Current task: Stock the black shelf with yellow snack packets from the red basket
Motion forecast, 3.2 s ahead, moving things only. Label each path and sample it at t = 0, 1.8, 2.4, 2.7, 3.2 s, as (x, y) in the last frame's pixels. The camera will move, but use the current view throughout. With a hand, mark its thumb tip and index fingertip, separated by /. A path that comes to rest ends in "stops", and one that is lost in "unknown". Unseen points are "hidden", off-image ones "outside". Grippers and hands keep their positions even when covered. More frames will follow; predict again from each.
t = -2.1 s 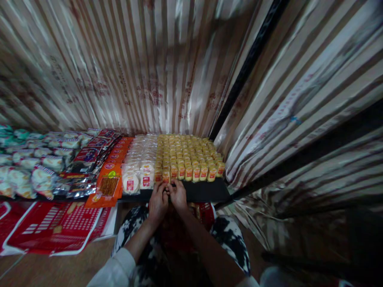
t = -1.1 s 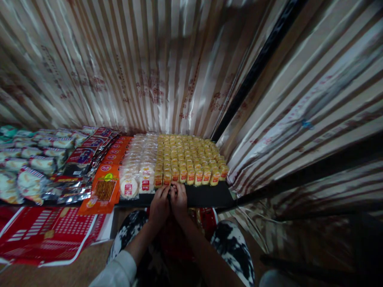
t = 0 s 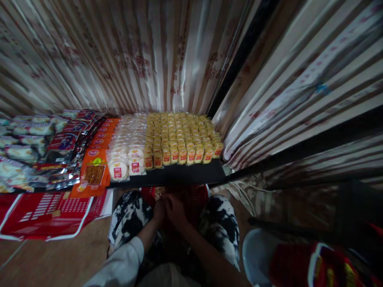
yellow snack packet: hidden (178, 196) (171, 187) (169, 179) (168, 163)
right hand: (169, 200)/(164, 196) (182, 197)/(180, 192) (173, 194)/(175, 181) (170, 186)/(173, 171) (170, 169)/(173, 158)

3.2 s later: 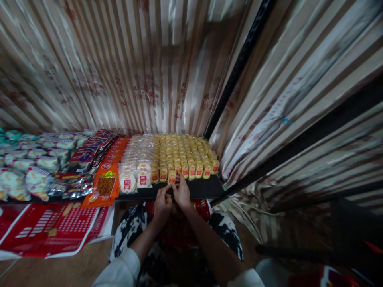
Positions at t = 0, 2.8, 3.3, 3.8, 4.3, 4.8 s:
yellow snack packet: hidden hidden hidden hidden (179, 209) (182, 190)

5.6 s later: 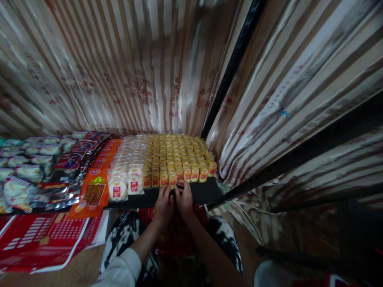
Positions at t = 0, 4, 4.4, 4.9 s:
yellow snack packet: hidden hidden (170, 220) (179, 205)
left hand: (169, 196)/(172, 185) (168, 212)/(167, 211) (168, 223)/(167, 216) (177, 217)/(171, 207)
right hand: (177, 186)/(177, 182) (174, 217)/(174, 215) (178, 219)/(179, 209) (178, 212)/(178, 207)

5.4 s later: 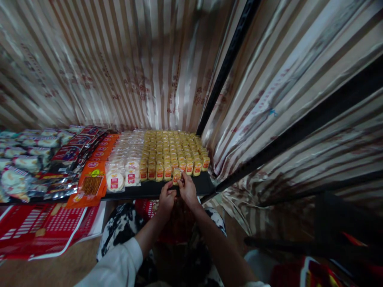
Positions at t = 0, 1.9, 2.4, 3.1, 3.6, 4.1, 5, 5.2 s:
yellow snack packet: hidden hidden hidden (165, 210) (171, 209) (185, 184) (184, 171) (184, 172)

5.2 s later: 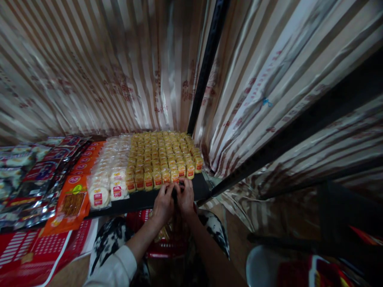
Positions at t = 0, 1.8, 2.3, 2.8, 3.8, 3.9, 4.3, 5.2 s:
yellow snack packet: hidden hidden hidden hidden (185, 189) (186, 186) (183, 177) (182, 175)

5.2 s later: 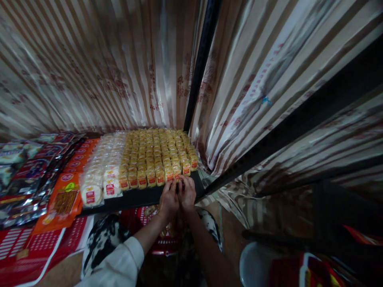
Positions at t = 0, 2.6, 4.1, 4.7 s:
yellow snack packet: hidden (160, 223) (190, 179) (187, 171)
left hand: (175, 194)/(177, 180) (156, 220)/(158, 213) (187, 194)/(188, 181) (186, 190)/(189, 180)
right hand: (181, 181)/(178, 177) (159, 224)/(156, 220) (192, 185)/(195, 171) (191, 179)/(193, 167)

